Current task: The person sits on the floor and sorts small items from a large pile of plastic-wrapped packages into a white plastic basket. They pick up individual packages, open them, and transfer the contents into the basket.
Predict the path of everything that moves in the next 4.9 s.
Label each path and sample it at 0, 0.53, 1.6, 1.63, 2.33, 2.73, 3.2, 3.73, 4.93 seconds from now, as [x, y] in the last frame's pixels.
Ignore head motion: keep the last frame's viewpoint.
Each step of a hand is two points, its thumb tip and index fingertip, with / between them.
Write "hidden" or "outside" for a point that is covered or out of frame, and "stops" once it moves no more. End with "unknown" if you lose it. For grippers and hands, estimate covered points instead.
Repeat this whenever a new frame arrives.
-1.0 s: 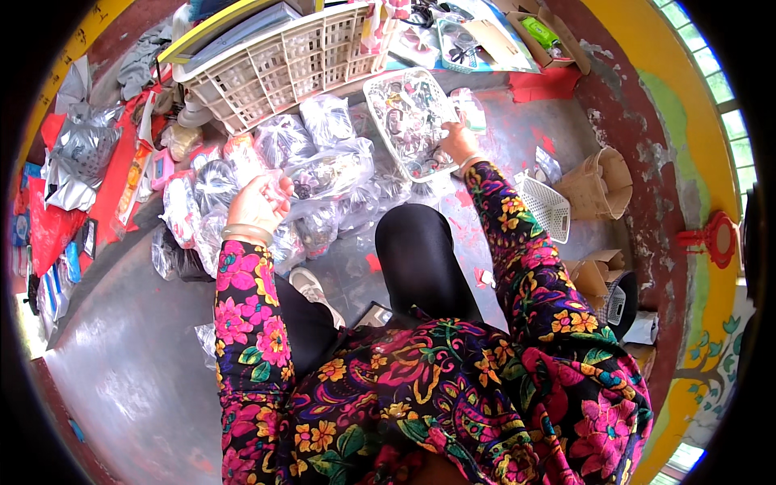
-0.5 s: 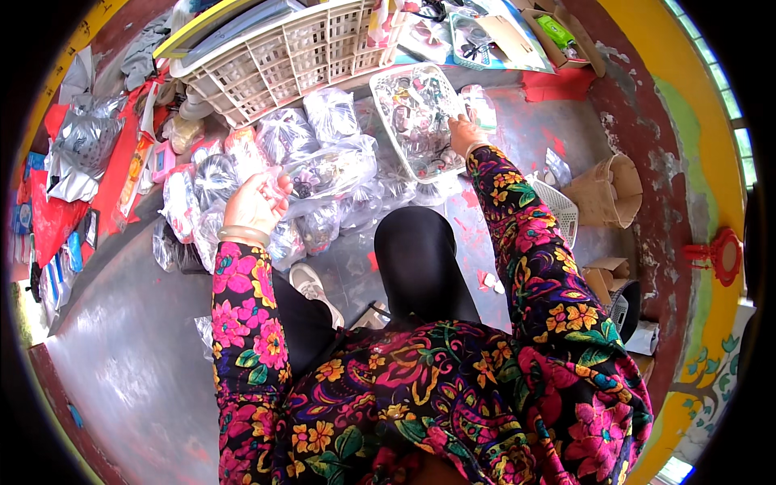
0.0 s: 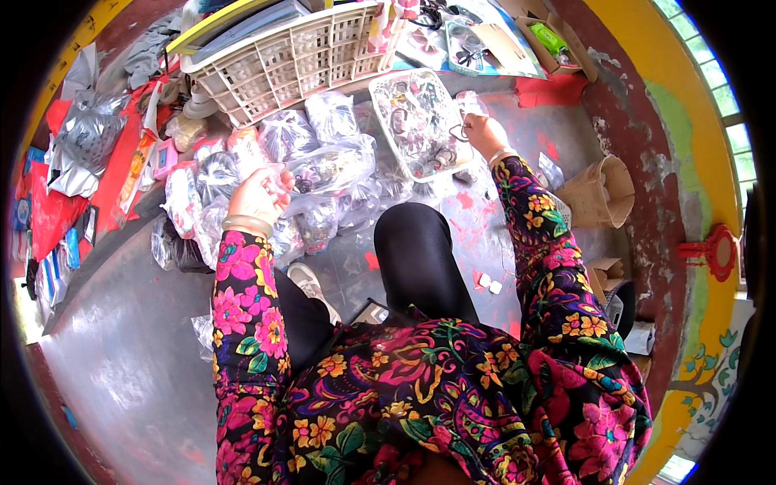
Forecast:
clear plastic bag of hair accessories: [329, 167] [319, 174] [309, 175] [315, 171] [326, 166] [324, 165] [325, 166] [322, 167] [337, 155]
dark hair tie: [460, 132] [336, 168] hidden hidden hidden hidden hidden hidden hidden
dark hair tie: hidden hidden hidden hidden hidden hidden [440, 145] [438, 123] hidden
right hand: [466, 124]/[470, 125] [341, 164]/[346, 170] [334, 150]/[329, 148] [351, 144]/[346, 141] [444, 154]/[438, 143] [444, 152]/[438, 142] [450, 144]/[447, 143] [447, 121]/[445, 119] [310, 189]/[315, 188]

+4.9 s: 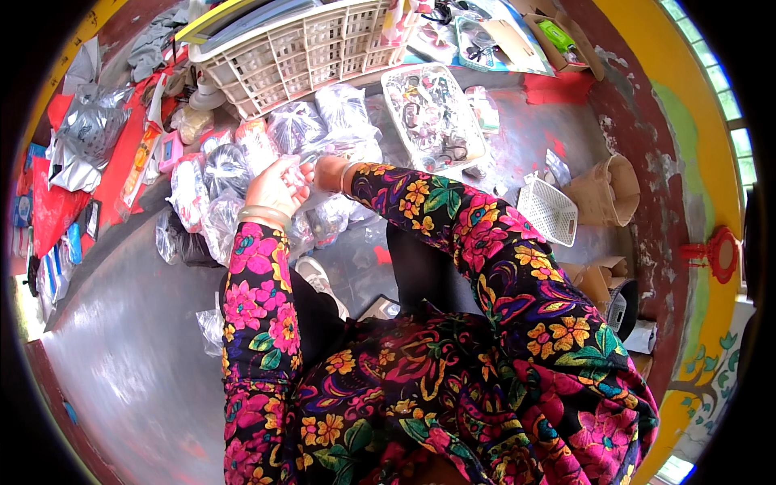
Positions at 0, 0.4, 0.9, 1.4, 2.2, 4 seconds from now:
clear plastic bag of hair accessories: [346, 152] [327, 161] [332, 161] [331, 161] [325, 168] [343, 157]
thin dark hair tie with ornament: hidden hidden hidden [432, 147] [341, 159] hidden
right hand: [315, 185]/[320, 184] [413, 123]/[410, 125] [425, 165]/[430, 155] [446, 143]/[442, 141] [356, 149]/[355, 155] [431, 128]/[429, 125]

